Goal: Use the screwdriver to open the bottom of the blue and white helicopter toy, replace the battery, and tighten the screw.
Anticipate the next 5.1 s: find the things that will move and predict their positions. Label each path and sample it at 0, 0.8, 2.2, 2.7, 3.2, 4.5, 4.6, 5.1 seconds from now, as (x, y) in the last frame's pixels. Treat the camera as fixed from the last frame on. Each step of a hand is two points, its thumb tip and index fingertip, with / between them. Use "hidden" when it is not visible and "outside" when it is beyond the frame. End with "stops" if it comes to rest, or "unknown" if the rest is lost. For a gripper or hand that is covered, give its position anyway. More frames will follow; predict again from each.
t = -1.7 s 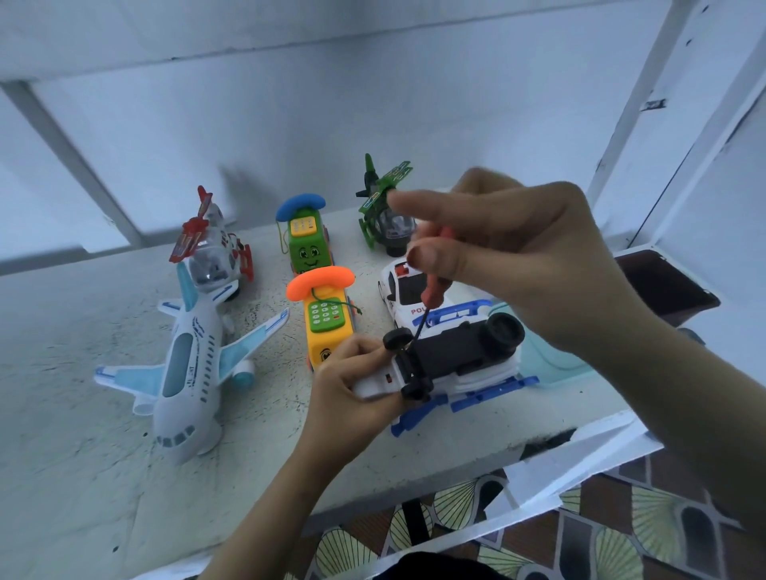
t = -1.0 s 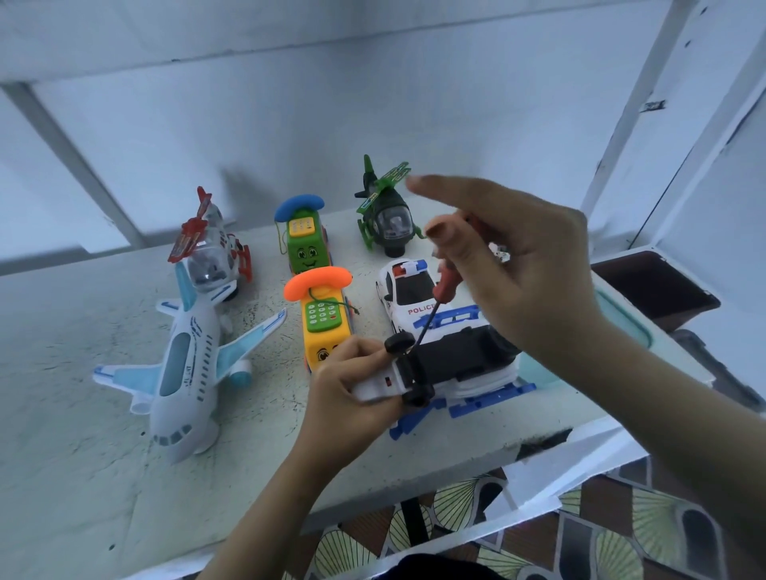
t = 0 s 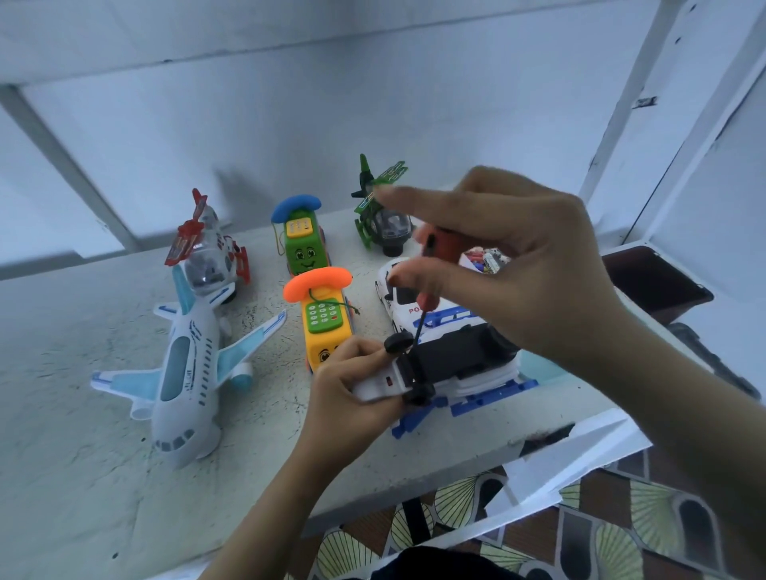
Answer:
red-handled screwdriver: (431, 293) (431, 272) (438, 275) (437, 276) (439, 274) (448, 268) (451, 270) (437, 275)
right hand: (395, 257)/(389, 185) (440, 225)/(394, 182) (448, 225)/(407, 153) (449, 228)/(408, 164) (450, 214)/(414, 159) (453, 213)/(420, 186) (445, 210)/(425, 193) (423, 229)/(412, 182)

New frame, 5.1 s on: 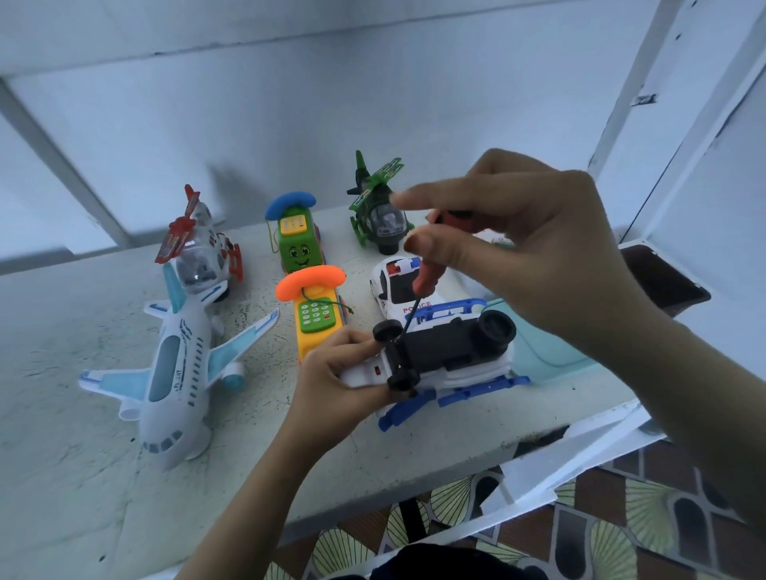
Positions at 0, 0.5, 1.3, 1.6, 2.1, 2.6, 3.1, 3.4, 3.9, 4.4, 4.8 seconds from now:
blue and white toy helicopter: (437, 360) (438, 359) (438, 361) (439, 362) (438, 360) (437, 356) (427, 348) (363, 299) (93, 264) outside outside
red-handled screwdriver: (427, 276) (433, 270) (424, 268) (429, 260) (471, 240) (485, 293) (475, 293) hidden hidden hidden hidden
left hand: (415, 387)/(407, 348) (415, 385)/(407, 344) (415, 387)/(408, 345) (417, 389)/(410, 346) (416, 389)/(407, 342) (417, 384)/(413, 338) (403, 374)/(398, 339) (316, 330)/(319, 300) outside/(9, 290) outside outside
right hand: (413, 229)/(402, 180) (410, 210)/(397, 190) (420, 237)/(401, 156) (433, 218)/(404, 142) (472, 195)/(484, 207) (493, 311)/(506, 303) (496, 307)/(488, 295) (489, 308)/(453, 242) (215, 303)/(114, 173) outside outside

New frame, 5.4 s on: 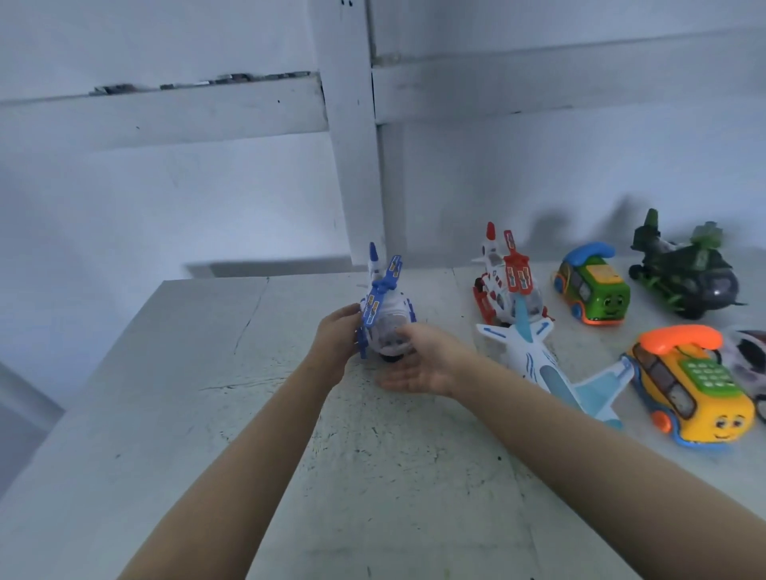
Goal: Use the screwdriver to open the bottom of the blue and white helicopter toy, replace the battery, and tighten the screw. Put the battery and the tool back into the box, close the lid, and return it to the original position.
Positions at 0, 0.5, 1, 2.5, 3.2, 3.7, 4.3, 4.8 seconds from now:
blue and white toy helicopter: (385, 313) (391, 308) (394, 303) (419, 300) stops
left hand: (366, 323)/(377, 314) (380, 317)/(372, 313) (378, 318)/(369, 308) outside outside outside outside outside
right hand: (392, 336)/(385, 349) (410, 309)/(412, 324) (413, 316)/(413, 325) outside outside outside outside outside

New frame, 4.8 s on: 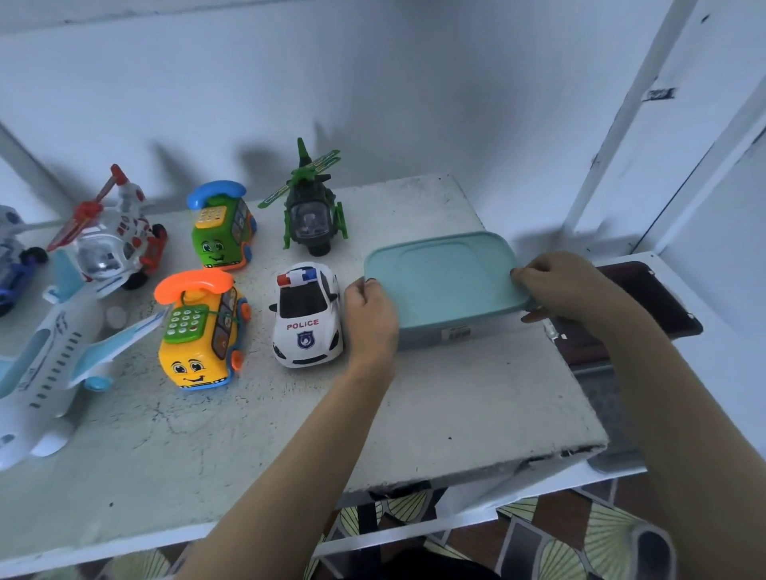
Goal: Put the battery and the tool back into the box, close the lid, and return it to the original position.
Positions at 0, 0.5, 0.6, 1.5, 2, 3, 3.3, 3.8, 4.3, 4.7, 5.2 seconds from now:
teal container lid: (445, 280) (453, 296) (453, 296) (454, 298) (441, 306) (444, 298) (443, 297) (446, 299) (447, 300) (480, 274) (641, 238)
clear plastic container of batteries: (450, 328) (457, 352) (458, 353) (467, 358) (463, 363) (460, 360) (450, 360) (436, 356) (433, 357) (461, 337) hidden
left hand: (369, 279)/(376, 276) (368, 287)/(380, 292) (367, 287)/(380, 292) (371, 292)/(381, 288) (385, 283)/(357, 266) (372, 286)/(357, 268) (368, 292)/(360, 272) (365, 306)/(365, 327) (361, 320)/(389, 350) (410, 295)/(410, 332) (588, 272)/(566, 236)
right hand: (516, 263)/(516, 285) (513, 259)/(545, 298) (516, 258)/(544, 301) (489, 242)/(490, 278) (391, 234)/(404, 250) (513, 258)/(536, 312) (516, 261)/(539, 316) (510, 259)/(530, 310) (497, 266)/(513, 294) (535, 239)/(550, 277) (682, 203)/(690, 208)

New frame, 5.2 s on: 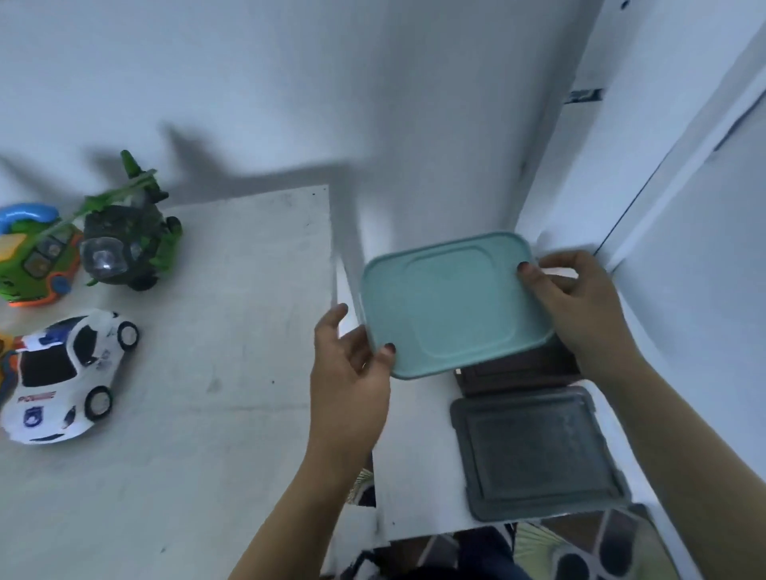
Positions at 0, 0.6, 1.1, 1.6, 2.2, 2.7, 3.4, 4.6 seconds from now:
teal container lid: (456, 305) (524, 329) (510, 345) (510, 347) (510, 347) (510, 347) hidden hidden
dark gray storage box lid: (539, 452) (539, 452) (539, 452) (539, 452) (548, 441) (573, 381) (522, 332) (518, 338)
left hand: (383, 347)/(355, 303) (483, 325)/(495, 327) (474, 328)/(487, 335) (439, 374)/(414, 367) (479, 451)/(458, 436) (472, 399)/(477, 380) (453, 331)/(438, 323) (460, 345)/(447, 340)
right hand: (518, 260)/(532, 265) (561, 305)/(553, 310) (538, 323)/(537, 333) (629, 349)/(629, 338) (602, 442)/(609, 428) (636, 374)/(646, 367) (588, 318)/(587, 314) (586, 325)/(588, 323)

